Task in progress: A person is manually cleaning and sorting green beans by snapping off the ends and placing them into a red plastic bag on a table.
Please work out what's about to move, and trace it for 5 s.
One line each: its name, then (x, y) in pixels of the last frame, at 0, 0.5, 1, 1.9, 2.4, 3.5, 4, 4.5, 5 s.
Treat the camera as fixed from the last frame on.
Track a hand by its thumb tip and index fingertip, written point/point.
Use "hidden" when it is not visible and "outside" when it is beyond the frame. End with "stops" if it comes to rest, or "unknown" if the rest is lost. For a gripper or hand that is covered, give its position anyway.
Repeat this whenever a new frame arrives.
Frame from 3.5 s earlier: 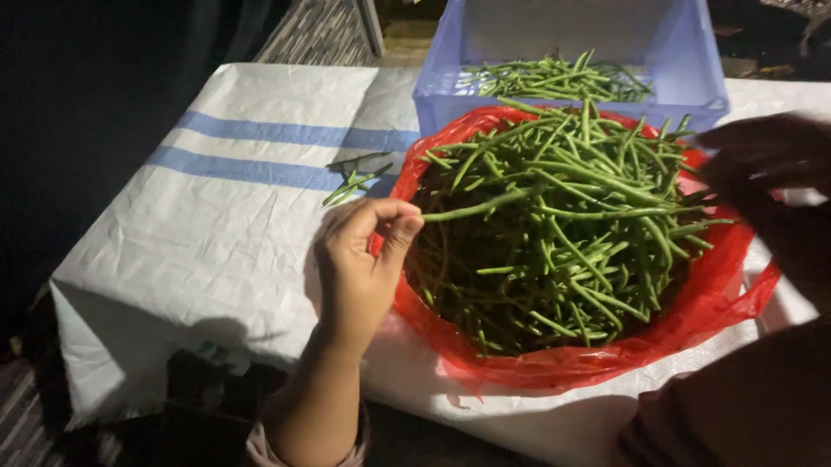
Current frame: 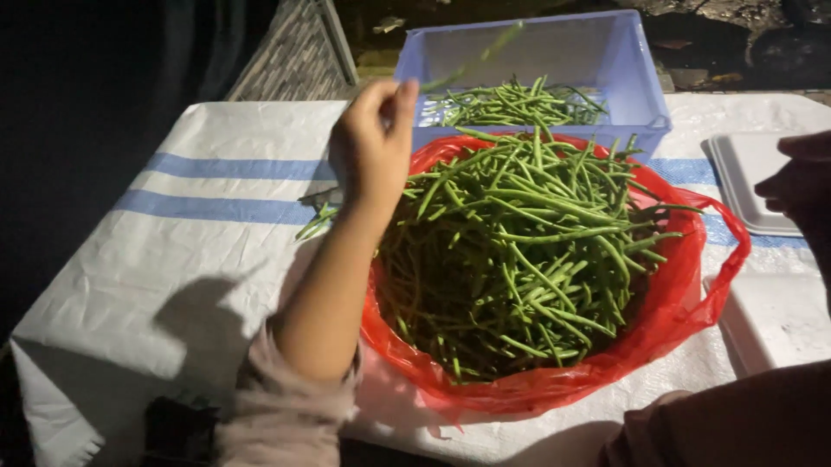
left hand: (416, 94)/(402, 101) (490, 260)/(455, 269) (363, 201)/(382, 195) (318, 200)/(335, 199) (320, 199)/(338, 199) (323, 201)/(341, 201) (326, 196)/(342, 196) (337, 198)/(351, 198) (342, 199)/(356, 197)

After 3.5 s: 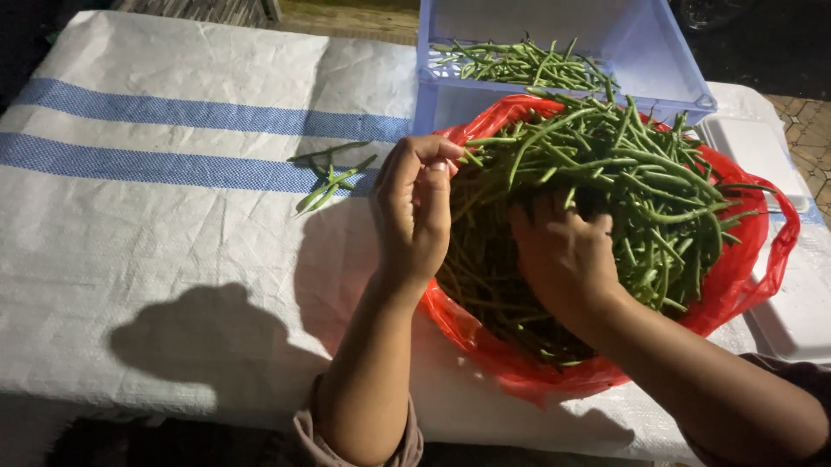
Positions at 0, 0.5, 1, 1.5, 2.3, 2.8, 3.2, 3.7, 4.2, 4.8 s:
bunch of green beans: hidden hidden hidden (545, 214) (538, 215) (535, 224) (550, 190) (559, 176) (574, 161) (634, 129)
left hand: (434, 162)/(459, 163) (431, 156)/(453, 157) (442, 159)/(463, 160) (445, 160)/(465, 158) (454, 165)/(473, 164) (491, 172)/(493, 162) (549, 232)/(525, 159) (549, 377)/(561, 377) (588, 303)/(584, 302) (577, 271)/(575, 264)
right hand: (535, 240)/(521, 215) (551, 242)/(524, 216) (557, 240)/(527, 223) (548, 243)/(520, 222) (541, 240)/(526, 229) (543, 232)/(536, 216) (556, 205)/(527, 179) (567, 199)/(533, 173) (579, 177)/(559, 160) (617, 128)/(602, 114)

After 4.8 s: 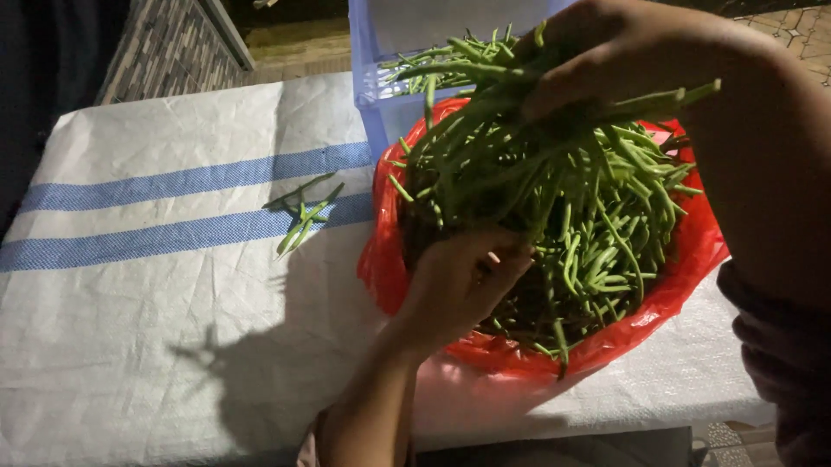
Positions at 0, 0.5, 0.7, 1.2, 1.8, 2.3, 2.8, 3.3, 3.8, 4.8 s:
bunch of green beans: (545, 110) (548, 124) (555, 134) (558, 154) (558, 154) hidden hidden hidden hidden hidden
green bean: hidden hidden hidden hidden hidden hidden hidden (470, 102) (503, 103) outside
left hand: (527, 258)/(530, 250) (524, 251)/(500, 237) (494, 233)/(499, 225) (466, 221)/(457, 198) (449, 206)/(438, 190) (477, 213)/(465, 205) (478, 198)/(471, 190) (472, 96)/(475, 104) (502, 106)/(497, 107) (528, 8)/outside
right hand: (531, 113)/(519, 101) (554, 106)/(541, 108) (571, 110)/(548, 107) (620, 114)/(580, 96) (670, 91)/(648, 65) (620, 267)/(583, 245) (744, 175)/(739, 137) (702, 157)/(693, 128) (584, 170)/(565, 151) unknown

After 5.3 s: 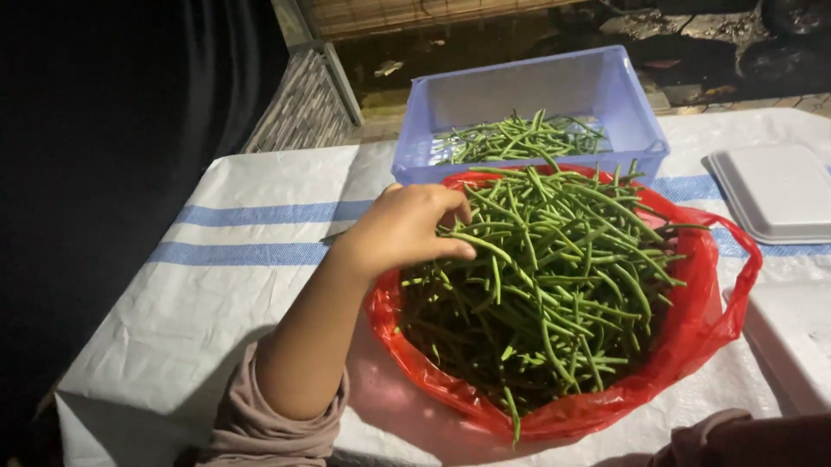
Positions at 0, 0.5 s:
curved green bean: (491, 246) (519, 194)
left hand: (473, 253)/(465, 224) (455, 198)/(447, 195)

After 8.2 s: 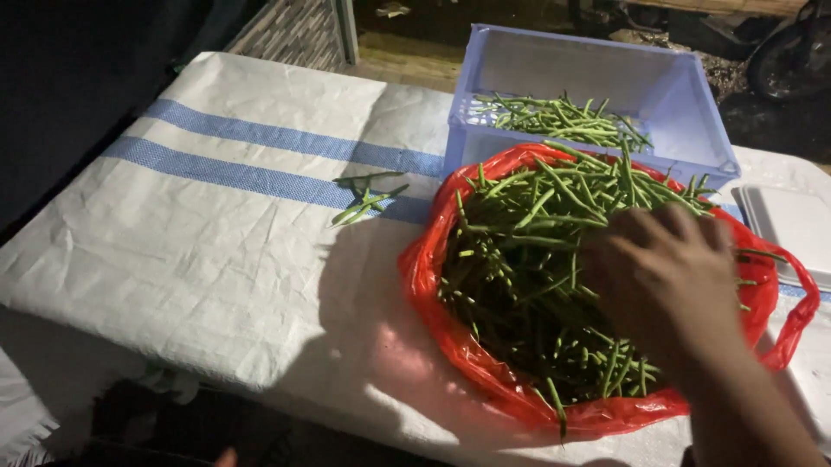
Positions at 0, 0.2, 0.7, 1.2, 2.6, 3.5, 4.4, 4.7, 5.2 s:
green bean: hidden hidden hidden hidden hidden (632, 225) (674, 217) (666, 192) hidden
left hand: (240, 445)/(240, 417) (298, 365)/(301, 357) (592, 152)/(574, 104) (572, 142)/(570, 135) (494, 122)/(495, 117) (644, 199)/(626, 199) (613, 197)/(632, 176) (608, 184)/(608, 171) (486, 128)/(488, 146)
right hand: (589, 270)/(582, 245) (650, 232)/(651, 233) (652, 241)/(644, 236) (676, 248)/(665, 226) (532, 163)/(521, 156) (643, 259)/(626, 231) (747, 255)/(731, 217) (753, 242)/(736, 217) (684, 147)/(666, 146)

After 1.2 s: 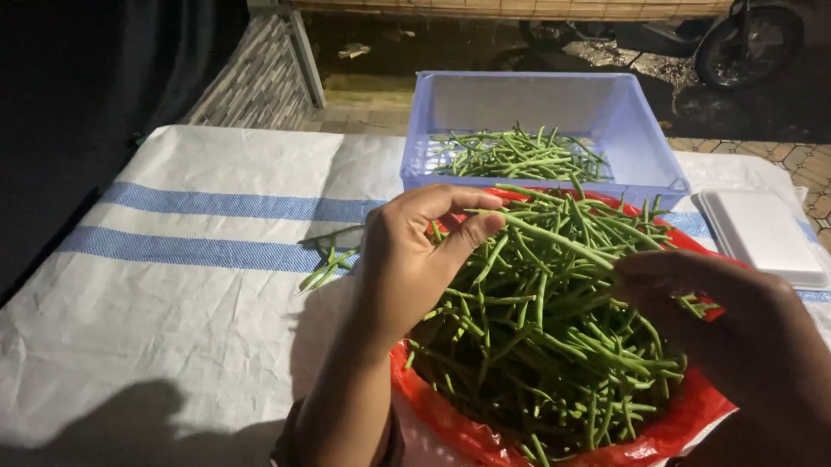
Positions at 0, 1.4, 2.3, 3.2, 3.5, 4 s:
green bean: hidden hidden (582, 288) (622, 277) (609, 253) hidden
left hand: (502, 221)/(501, 211) (396, 246)/(405, 229) (581, 276)/(566, 273) (554, 269)/(568, 248) (542, 265)/(542, 250) (386, 256)/(399, 263)
right hand: (635, 298)/(621, 274) (480, 225)/(468, 219) (604, 314)/(582, 285) (704, 302)/(680, 264) (707, 286)/(686, 262) (624, 193)/(608, 192)

